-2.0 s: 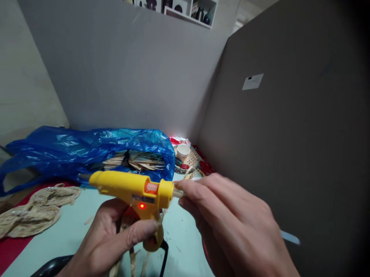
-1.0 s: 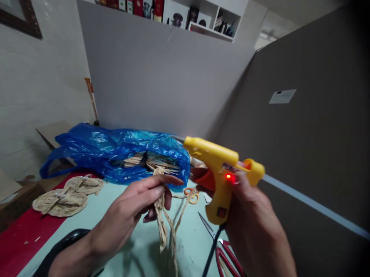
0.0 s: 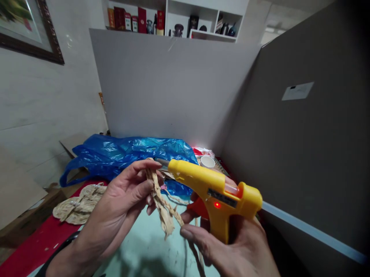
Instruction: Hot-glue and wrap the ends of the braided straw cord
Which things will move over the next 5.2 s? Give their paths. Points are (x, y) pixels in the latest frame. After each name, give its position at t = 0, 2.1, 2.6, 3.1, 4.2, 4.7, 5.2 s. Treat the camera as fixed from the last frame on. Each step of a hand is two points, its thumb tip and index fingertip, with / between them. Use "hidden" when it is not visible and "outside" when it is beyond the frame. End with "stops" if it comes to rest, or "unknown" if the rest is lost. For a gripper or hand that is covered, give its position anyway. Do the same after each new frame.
yellow hot glue gun: (215, 194) hidden hidden (213, 214) (207, 219) (204, 219) (189, 222)
braided straw cord: (160, 199) (134, 190) (134, 194) (133, 194) (133, 192) (132, 192) (130, 193)
left hand: (161, 175)/(156, 163) (137, 173)/(144, 169) (138, 172)/(144, 170) (139, 171)/(145, 168) (141, 169)/(147, 169) (140, 170)/(147, 168) (139, 171)/(145, 170)

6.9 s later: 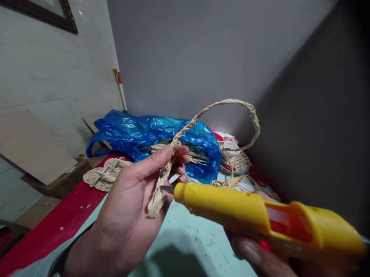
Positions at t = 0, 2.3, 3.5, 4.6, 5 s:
yellow hot glue gun: (264, 220) hidden (212, 239) (213, 229) (213, 229)
braided straw cord: (163, 174) (164, 170) (170, 162) (195, 194) (196, 198)
left hand: (173, 147)/(182, 149) (167, 147)/(178, 145) (172, 153)/(173, 138) (189, 178)/(193, 164) (190, 180)/(195, 165)

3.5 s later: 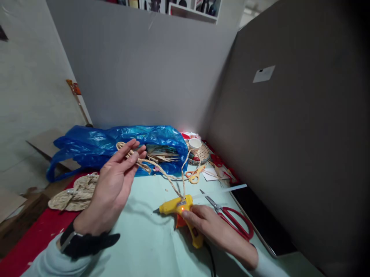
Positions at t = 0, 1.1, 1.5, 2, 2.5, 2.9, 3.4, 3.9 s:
yellow hot glue gun: (182, 211) (175, 198) stops
braided straw cord: (139, 160) (161, 178) (162, 182) (163, 179) (166, 182) (174, 186) (178, 185) (183, 186)
left hand: (140, 153)/(137, 140) (156, 169)/(156, 157) (157, 171)/(158, 158) (159, 169)/(158, 156) (164, 170)/(167, 167) (175, 182)/(169, 195) (174, 182)/(174, 183) (173, 190)/(182, 187)
right hand: (181, 209)/(187, 229) (178, 194)/(168, 188) (177, 192)/(169, 197) (172, 193)/(165, 176) (180, 189)/(173, 190) (185, 187)/(183, 184) (185, 186)/(185, 186) (186, 186)/(184, 188)

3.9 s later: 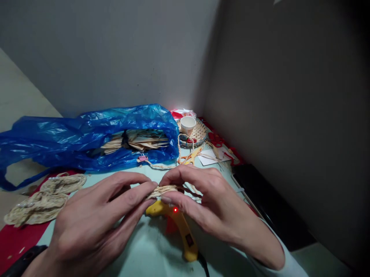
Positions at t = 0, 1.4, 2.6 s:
left hand: (145, 198)/(159, 191) (132, 197)/(150, 189) (142, 197)/(155, 197)
right hand: (161, 195)/(160, 195) (185, 189)/(166, 190) (163, 198)/(161, 193)

